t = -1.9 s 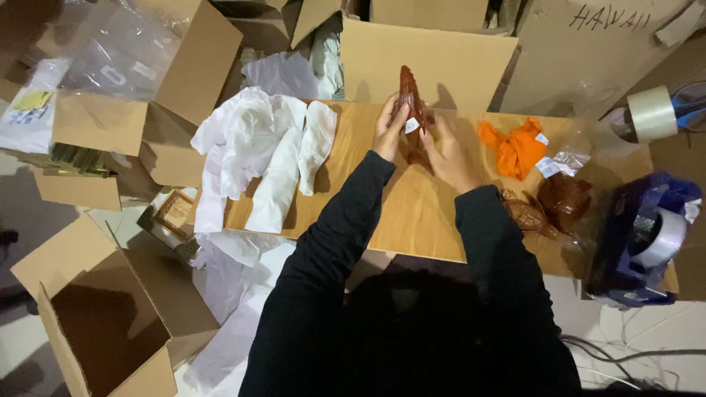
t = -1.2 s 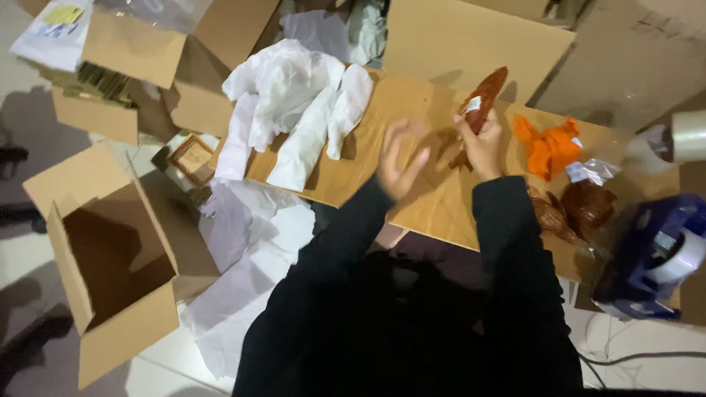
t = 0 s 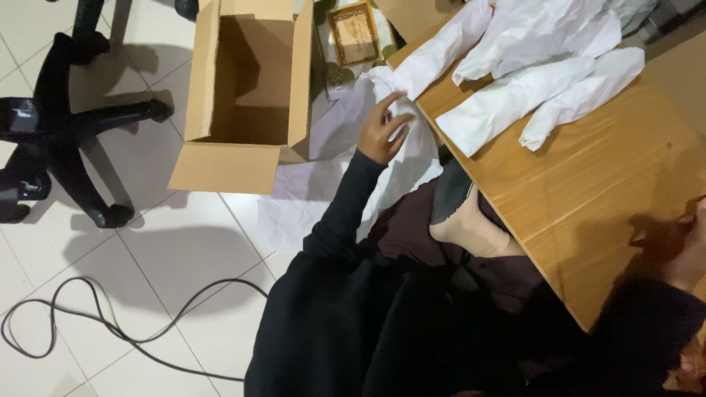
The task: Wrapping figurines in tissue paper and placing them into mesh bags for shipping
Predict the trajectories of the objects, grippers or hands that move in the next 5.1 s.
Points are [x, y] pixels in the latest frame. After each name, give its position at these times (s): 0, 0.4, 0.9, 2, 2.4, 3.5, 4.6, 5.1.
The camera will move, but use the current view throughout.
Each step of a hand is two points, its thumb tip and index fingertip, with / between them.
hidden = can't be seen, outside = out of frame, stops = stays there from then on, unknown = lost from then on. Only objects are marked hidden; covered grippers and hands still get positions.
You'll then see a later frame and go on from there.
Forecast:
brown wooden dolphin figurine: [649, 230] [650, 244] hidden outside outside outside [671, 221] [671, 221]
white tissue paper sheet: [406, 149] [386, 150] [596, 132] [593, 194] [614, 207] [664, 225] [670, 247] [632, 222]
left hand: [404, 130]/[416, 113] [401, 130]/[408, 125] outside [540, 278]/[612, 245] [582, 279]/[685, 254] [529, 271]/[584, 249] [544, 273]/[595, 279] [590, 290]/[634, 272]
right hand: [697, 191]/[689, 193] [692, 195]/[691, 194] outside outside outside [670, 212]/[685, 215] outside outside

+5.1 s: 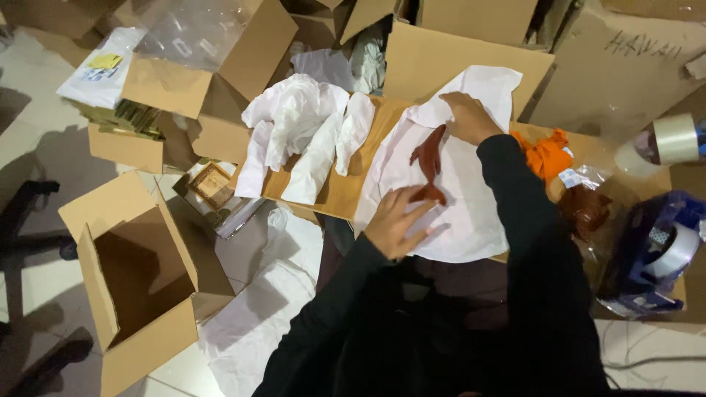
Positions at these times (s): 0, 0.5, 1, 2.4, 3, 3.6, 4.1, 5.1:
brown wooden dolphin figurine: [429, 163] [431, 166] [416, 167] [430, 167] hidden hidden [424, 196] [424, 196]
white tissue paper sheet: [443, 174] [439, 163] [446, 184] [442, 183] [445, 180] [443, 183] [441, 199] [434, 193]
left hand: [429, 230]/[435, 201] [451, 230]/[461, 202] [451, 215]/[455, 195] [444, 219]/[446, 199] [443, 215]/[449, 190] [443, 211]/[447, 187] [445, 150]/[433, 125] [433, 155]/[430, 136]
right hand: [447, 123]/[441, 97] [427, 91]/[423, 70] [370, 119]/[361, 119] [431, 146]/[429, 130] [430, 171]/[428, 150] [424, 198]/[426, 161] [418, 195]/[432, 179] [430, 163]/[442, 144]

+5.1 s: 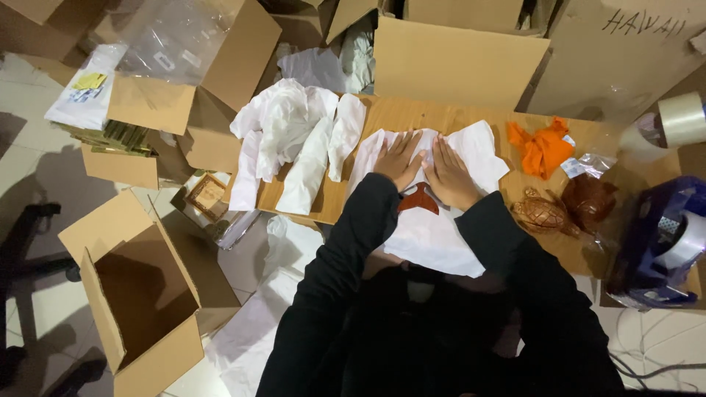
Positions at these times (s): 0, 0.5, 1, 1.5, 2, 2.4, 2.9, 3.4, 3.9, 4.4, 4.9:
white tissue paper sheet: [428, 193] [427, 193] [435, 185] [437, 190] [435, 180] [435, 172] stops
left hand: [424, 154]/[420, 134] [425, 158]/[420, 134] [430, 167]/[415, 132] [428, 166]/[443, 151] [431, 168]/[437, 153] [424, 176]/[431, 156] [373, 223]/[389, 201] [357, 200]/[363, 188] [421, 211]/[428, 183] [420, 195]/[425, 174] [420, 193]/[425, 175]
right hand: [422, 163]/[433, 141] [429, 180]/[430, 153] [413, 241]/[418, 211] [417, 260]/[409, 244] [427, 210]/[427, 207] [422, 193]/[419, 193] [425, 195]/[423, 194] [426, 194]/[423, 193] [431, 199]/[428, 194] [445, 191]/[445, 192] [493, 182]/[494, 175]

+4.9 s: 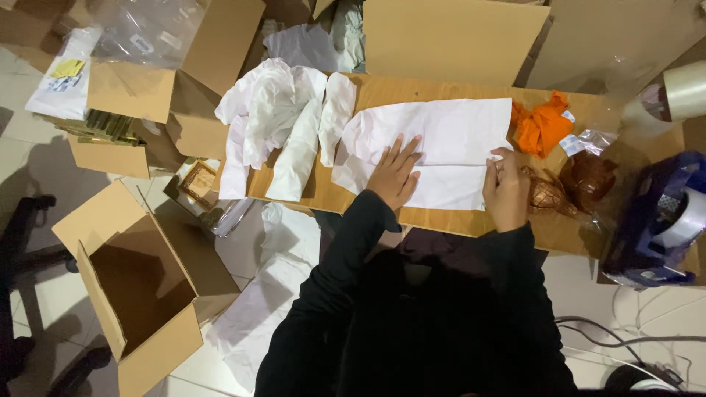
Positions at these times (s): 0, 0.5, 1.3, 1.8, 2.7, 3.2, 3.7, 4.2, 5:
white tissue paper sheet: [428, 152] [429, 151] [432, 149] [429, 145] [429, 144] [428, 143] [430, 142] [431, 145] [448, 153]
left hand: [417, 176]/[421, 157] [417, 175]/[421, 156] [417, 173]/[422, 154] [418, 172]/[422, 150] [411, 160]/[407, 130] [413, 162]/[408, 132] [414, 162]/[409, 129] [424, 173]/[422, 137] [435, 173]/[439, 140]
right hand: [492, 163]/[493, 155] [482, 197]/[487, 192] [493, 207]/[497, 212] [418, 179]/[418, 156] [425, 175]/[421, 145] [424, 174]/[421, 148] [450, 149]/[469, 126] [481, 151]/[527, 130] [514, 155]/[503, 149]

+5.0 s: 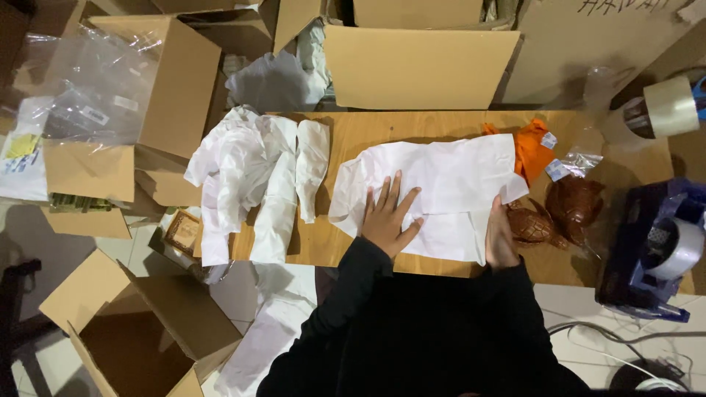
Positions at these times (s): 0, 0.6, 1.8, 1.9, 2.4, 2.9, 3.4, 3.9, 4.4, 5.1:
white tissue paper sheet: [430, 198] [440, 219] [424, 200] [425, 201] [425, 198] [429, 198] [426, 194] [427, 194] [425, 191] [427, 199]
left hand: [419, 224]/[419, 189] [410, 234]/[432, 205] [406, 264]/[404, 235] [403, 271]/[406, 236] [397, 241]/[391, 219] [377, 206]/[379, 202] [377, 210]/[369, 195] [373, 217]/[381, 207] [417, 243]/[415, 210] [406, 244]/[406, 215]
right hand: [498, 197]/[486, 185] [470, 212]/[469, 189] [465, 213]/[481, 210] [460, 207]/[472, 205] [462, 208]/[467, 208] [472, 195]/[501, 170] [440, 209]/[438, 200] [425, 220]/[431, 212] [421, 236]/[422, 208] [447, 238]/[438, 209]

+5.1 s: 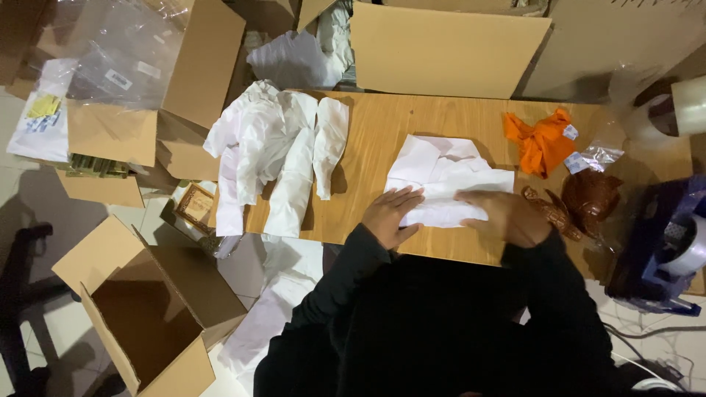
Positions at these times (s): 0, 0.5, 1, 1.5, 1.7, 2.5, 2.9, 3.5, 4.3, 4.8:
white tissue paper sheet: [446, 183] [445, 184] [444, 195] [433, 200] [430, 201] [436, 210] [439, 209] [437, 215] stops
left hand: [421, 227]/[423, 199] [421, 229]/[422, 201] [415, 227]/[412, 207] [400, 202]/[389, 177] [400, 205]/[389, 164] [405, 204]/[399, 199] [404, 205]/[401, 195] [411, 224]/[416, 203] [405, 232]/[422, 238] [395, 240]/[415, 239]
right hand: [463, 223]/[456, 194] [461, 223]/[455, 199] [483, 204]/[503, 175] [454, 216]/[466, 205] [458, 217]/[469, 213] [479, 204]/[481, 205] [484, 210]/[501, 188] [459, 229]/[477, 214] [471, 230]/[446, 227] [466, 246]/[454, 233]

